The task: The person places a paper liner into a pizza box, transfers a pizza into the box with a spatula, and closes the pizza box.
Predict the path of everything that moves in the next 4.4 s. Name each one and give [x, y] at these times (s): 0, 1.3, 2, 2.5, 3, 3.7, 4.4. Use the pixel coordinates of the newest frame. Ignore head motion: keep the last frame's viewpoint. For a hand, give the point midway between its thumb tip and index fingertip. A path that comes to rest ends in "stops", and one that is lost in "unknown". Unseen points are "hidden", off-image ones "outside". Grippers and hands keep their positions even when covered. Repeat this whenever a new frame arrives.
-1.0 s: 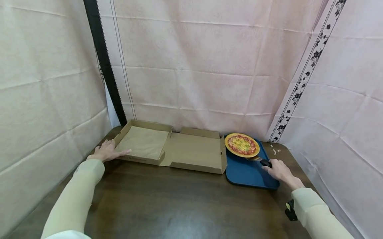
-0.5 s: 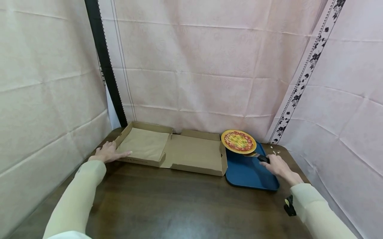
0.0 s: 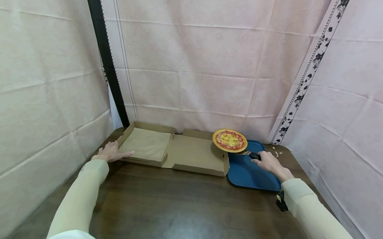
round pizza: [230, 141] [213, 138] [206, 137] [201, 136] [194, 135] [186, 133] [176, 133]
metal spatula with black handle: [248, 153] [231, 150] [225, 148] [220, 146] [212, 144] [204, 142] [194, 142]
right hand: [254, 161] [237, 157] [230, 155] [225, 153] [218, 152] [209, 149] [199, 149]

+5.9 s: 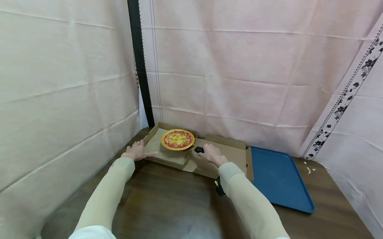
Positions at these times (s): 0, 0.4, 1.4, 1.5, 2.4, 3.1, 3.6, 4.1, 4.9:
round pizza: [178, 139] [174, 140] [170, 143] stops
metal spatula with black handle: [194, 148] [191, 148] [187, 149] [186, 149] [189, 145] [195, 145] stops
right hand: [200, 155] [196, 154] [191, 154] [191, 154] [194, 145] [201, 145] [205, 146] [203, 146] [205, 142]

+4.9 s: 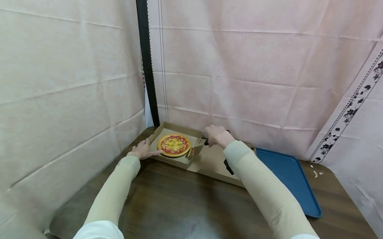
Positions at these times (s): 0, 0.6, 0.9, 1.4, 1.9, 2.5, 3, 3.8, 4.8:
metal spatula with black handle: [202, 145] [215, 145] [222, 147] [232, 148] [240, 149] [254, 151] [265, 155] [281, 161] [295, 171]
right hand: [210, 142] [222, 149] [229, 153] [237, 155] [244, 155] [258, 161] [269, 163] [286, 170] [300, 178]

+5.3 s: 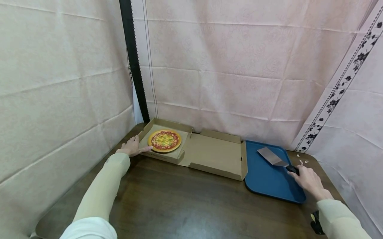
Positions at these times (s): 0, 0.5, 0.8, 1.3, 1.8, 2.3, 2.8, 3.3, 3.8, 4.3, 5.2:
round pizza: [165, 141] [165, 141] [165, 141] [165, 141] [165, 141] [165, 141] [165, 141] [165, 141] [165, 141] [167, 142] [177, 148]
cardboard pizza box: [189, 149] [189, 149] [189, 149] [189, 149] [189, 149] [189, 149] [188, 148] [189, 145] [187, 140] [188, 140] [198, 143]
right hand: [291, 173] [290, 175] [291, 174] [291, 180] [279, 162] [244, 159] [244, 157] [242, 138] [229, 119] [227, 115] [237, 110]

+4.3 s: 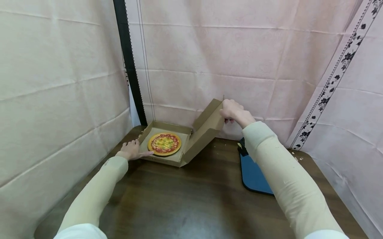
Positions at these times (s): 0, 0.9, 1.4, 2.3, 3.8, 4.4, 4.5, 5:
round pizza: [165, 144] [174, 150] [180, 152] [180, 153] [190, 158] stops
cardboard pizza box: [186, 141] [195, 144] [199, 144] [201, 145] [208, 147] stops
left hand: [143, 147] [156, 156] [166, 166] [156, 142] [165, 153] [170, 146] [171, 144] [171, 147]
right hand: [223, 115] [232, 110] [237, 107] [238, 106] [235, 99] stops

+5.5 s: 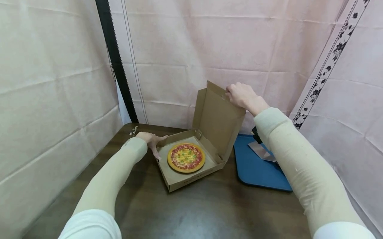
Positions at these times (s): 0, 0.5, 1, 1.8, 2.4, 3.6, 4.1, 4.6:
round pizza: [186, 157] [189, 158] [192, 159] [196, 158] [198, 156] [201, 158] stops
left hand: [163, 146] [164, 149] [167, 154] [173, 166] [182, 166] [174, 157] [175, 100] [180, 98]
right hand: [227, 94] [225, 92] [219, 91] [213, 91] [210, 93] [216, 93] [217, 94] [243, 93]

